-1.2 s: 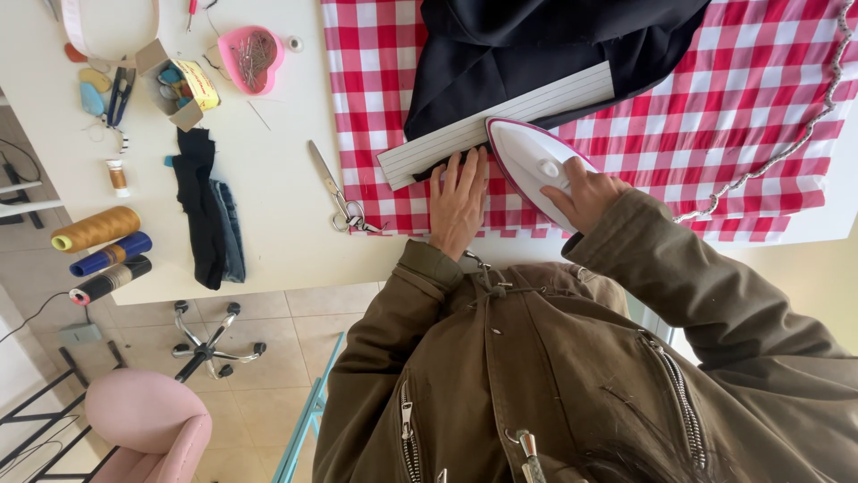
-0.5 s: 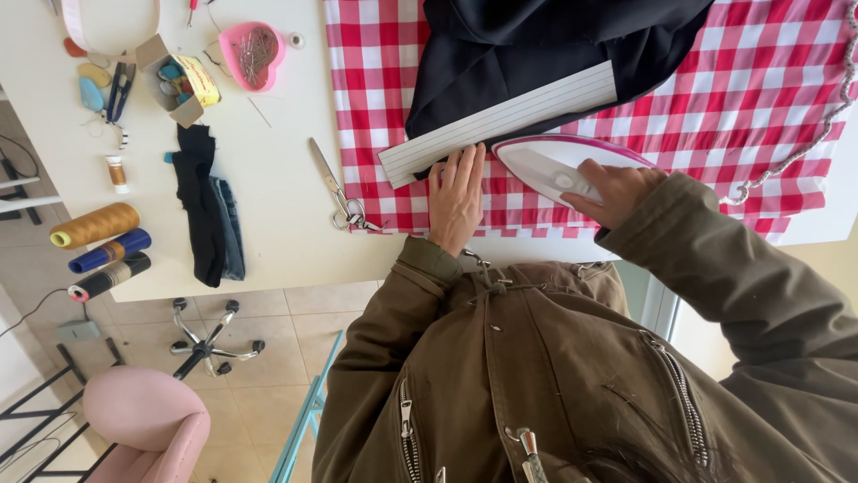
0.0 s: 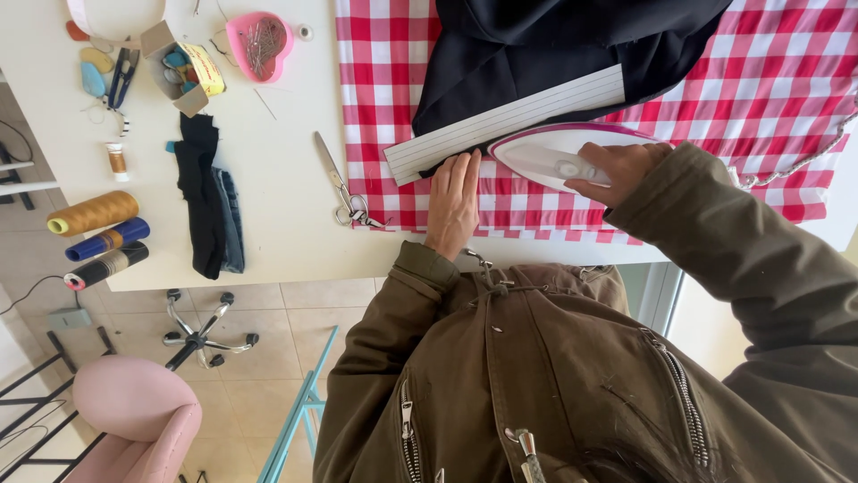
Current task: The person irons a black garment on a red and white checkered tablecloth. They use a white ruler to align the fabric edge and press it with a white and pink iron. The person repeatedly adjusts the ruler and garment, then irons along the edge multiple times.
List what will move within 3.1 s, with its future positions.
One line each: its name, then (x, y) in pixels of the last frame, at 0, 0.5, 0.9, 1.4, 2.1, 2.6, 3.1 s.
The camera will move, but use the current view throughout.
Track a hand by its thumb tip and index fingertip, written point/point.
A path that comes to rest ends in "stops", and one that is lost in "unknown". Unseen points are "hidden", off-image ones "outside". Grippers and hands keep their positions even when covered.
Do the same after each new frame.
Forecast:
white and pink iron: (574, 157) (557, 150) (542, 151) (531, 150) (524, 155) (510, 155) (495, 159)
left hand: (469, 183)/(475, 152) (460, 181)/(468, 171) (436, 177)/(444, 176) (436, 173)/(423, 167) (425, 166)/(415, 170) (417, 165)/(411, 163) (402, 159)/(399, 153)
right hand: (571, 189)/(582, 163) (555, 184)/(566, 159) (537, 185)/(550, 160) (527, 185)/(541, 159) (523, 193)/(534, 164) (505, 191)/(517, 164) (491, 193)/(505, 168)

